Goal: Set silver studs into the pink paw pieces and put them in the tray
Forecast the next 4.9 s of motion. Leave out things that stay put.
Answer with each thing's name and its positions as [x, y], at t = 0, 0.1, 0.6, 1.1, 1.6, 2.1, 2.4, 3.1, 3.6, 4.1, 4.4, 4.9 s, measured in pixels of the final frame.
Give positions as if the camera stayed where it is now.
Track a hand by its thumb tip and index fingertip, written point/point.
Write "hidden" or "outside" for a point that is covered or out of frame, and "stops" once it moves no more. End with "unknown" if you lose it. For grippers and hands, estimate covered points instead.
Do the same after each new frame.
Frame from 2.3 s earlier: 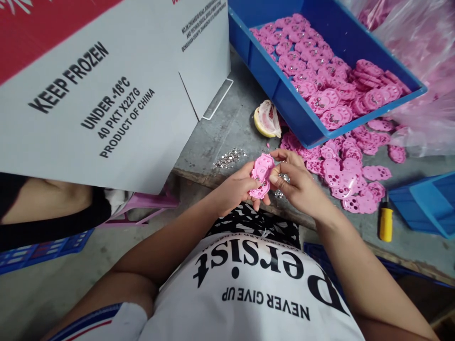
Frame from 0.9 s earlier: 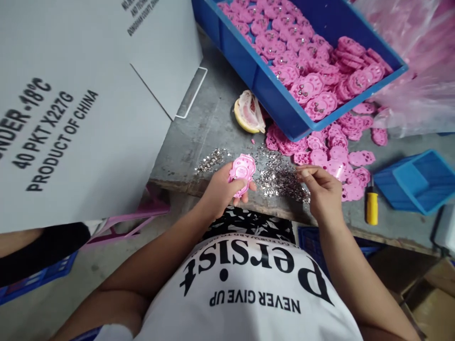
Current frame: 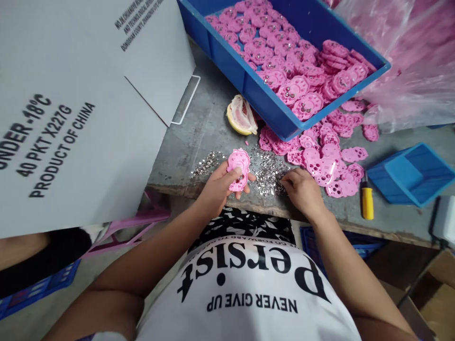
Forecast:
pink paw piece: [238, 170] [242, 171] [255, 179] [244, 181] [239, 173] [247, 172] [242, 174] [230, 178] [198, 175] [195, 174] [195, 172] [210, 164]
left hand: [245, 168]/[245, 165] [252, 172]/[250, 169] [270, 187]/[262, 178] [266, 191]/[254, 182] [259, 182]/[248, 174] [261, 185]/[252, 174] [248, 168]/[247, 171] [219, 164]/[235, 176] [190, 167]/[202, 171] [192, 170]/[202, 173] [192, 167]/[201, 169] [216, 158]/[217, 162]
right hand: [282, 180]/[281, 183] [283, 177]/[283, 181] [278, 179]/[278, 176] [265, 191]/[265, 182] [264, 182]/[261, 182] [260, 187]/[261, 186] [266, 182]/[268, 181] [281, 171]/[279, 171] [242, 181]/[240, 182] [233, 169]/[234, 170] [230, 168]/[231, 173] [241, 170]/[244, 173]

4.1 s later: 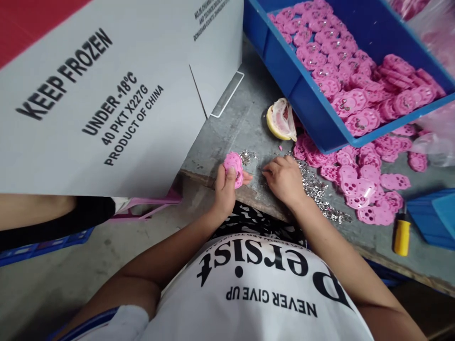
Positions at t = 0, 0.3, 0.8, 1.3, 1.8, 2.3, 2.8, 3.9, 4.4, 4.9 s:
pink paw piece: [233, 169] [234, 167] [249, 162] [235, 165] [226, 166] [206, 152] [220, 151] [270, 171] [265, 172] [271, 175]
left hand: [234, 165]/[238, 169] [234, 162]/[237, 165] [259, 157]/[254, 161] [247, 172]/[239, 167] [237, 171]/[230, 166] [221, 157]/[211, 152] [234, 157]/[222, 151] [284, 181]/[276, 172] [279, 182]/[271, 172] [285, 184]/[276, 174]
right hand: [264, 171]/[264, 172] [261, 169]/[260, 174] [276, 174]/[278, 178] [281, 175]/[277, 174] [260, 159]/[260, 159] [262, 157]/[260, 160] [283, 167]/[279, 165] [306, 177]/[303, 171] [297, 186]/[294, 183] [305, 180]/[303, 182]

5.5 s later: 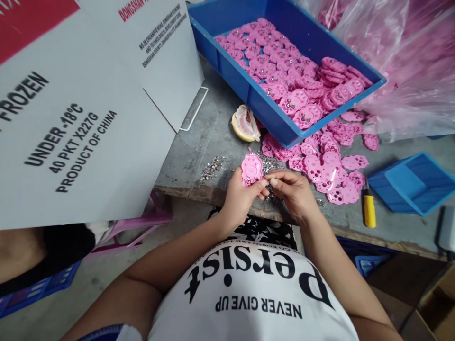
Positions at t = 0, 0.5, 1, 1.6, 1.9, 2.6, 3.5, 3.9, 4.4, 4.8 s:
pink paw piece: [252, 170] [246, 168] [246, 162] [256, 170] [258, 175] [262, 174] [260, 174] stops
small silver stud: hidden hidden hidden [284, 182] [285, 180] [286, 178] [273, 186] [275, 179] [269, 183] [268, 180]
left hand: [269, 182]/[258, 172] [260, 178]/[251, 169] [250, 176]/[247, 166] [266, 182]/[261, 173] [268, 186]/[263, 178] [274, 181]/[267, 174] [276, 185]/[265, 175] [267, 182]/[263, 155] [269, 186]/[255, 152] [270, 186]/[258, 153]
right hand: [268, 180]/[267, 177] [271, 178]/[266, 173] [279, 186]/[277, 187] [284, 184]/[285, 178] [287, 183]/[286, 180] [290, 178]/[288, 179] [272, 185]/[276, 189] [275, 179]/[278, 183] [268, 182]/[272, 187] [269, 182]/[275, 186]

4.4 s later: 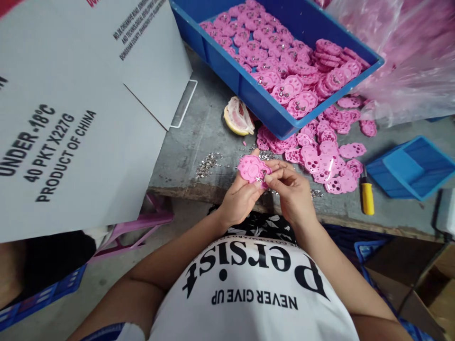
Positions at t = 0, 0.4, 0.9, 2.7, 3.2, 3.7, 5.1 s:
pink paw piece: [255, 171] [254, 171] [251, 168] [293, 68] [299, 69] [305, 68] hidden
left hand: [264, 181]/[249, 145] [265, 180]/[252, 147] [265, 176]/[255, 156] [312, 57]/[302, 59] [319, 61]/[308, 61] [320, 61]/[311, 64] [271, 187]/[276, 163]
right hand: [264, 176]/[268, 181] [264, 176]/[270, 180] [277, 172]/[280, 173] unknown

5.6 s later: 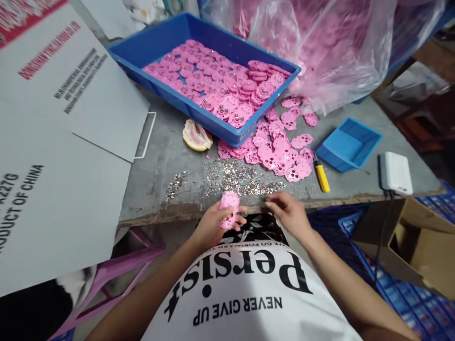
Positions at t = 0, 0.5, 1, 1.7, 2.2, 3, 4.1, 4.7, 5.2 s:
pink paw piece: [229, 208] [229, 208] [239, 185] [229, 178] [214, 172] [216, 178] [224, 187] [215, 189] [217, 189]
left hand: [241, 207]/[240, 202] [240, 208]/[238, 199] [249, 194]/[245, 187] [236, 186]/[235, 180] [229, 176]/[223, 175] [229, 181]/[225, 181] [223, 179]/[230, 177] [226, 191]/[221, 181] [228, 191]/[224, 183]
right hand: [267, 203]/[265, 197] [285, 186]/[284, 188] [267, 182]/[269, 188] [235, 181]/[240, 189] [228, 174]/[237, 178] [227, 180]/[236, 187] [230, 187]/[233, 192] [253, 179]/[251, 179] [247, 171]/[251, 174]

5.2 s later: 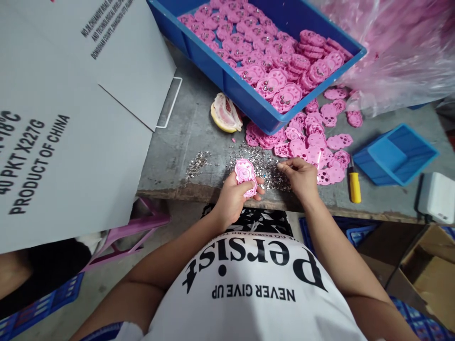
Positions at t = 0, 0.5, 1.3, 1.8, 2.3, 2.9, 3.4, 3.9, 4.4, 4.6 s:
pink paw piece: [246, 177] [246, 174] [244, 169] [237, 172] [245, 167] [243, 164] [246, 168] [244, 166] [251, 171] [255, 174]
small silver stud: hidden [274, 164] [259, 170] [252, 173] [262, 175] [267, 172] [264, 177] [260, 179] [267, 175] [266, 177]
left hand: [259, 183]/[253, 172] [259, 181]/[253, 170] [260, 174]/[253, 167] [257, 177]/[248, 172] [265, 176]/[255, 170] [261, 173]/[253, 167] [263, 178]/[255, 171] [261, 176]/[252, 169] [259, 182]/[252, 149] [266, 186]/[257, 154]
right hand: [278, 164]/[280, 167] [272, 166]/[277, 164] [257, 171]/[261, 170] [251, 175]/[249, 175] [260, 173]/[263, 180] [270, 168]/[271, 173] [265, 174]/[270, 176] [259, 179]/[266, 181] [267, 173]/[270, 178] [264, 174]/[268, 182]

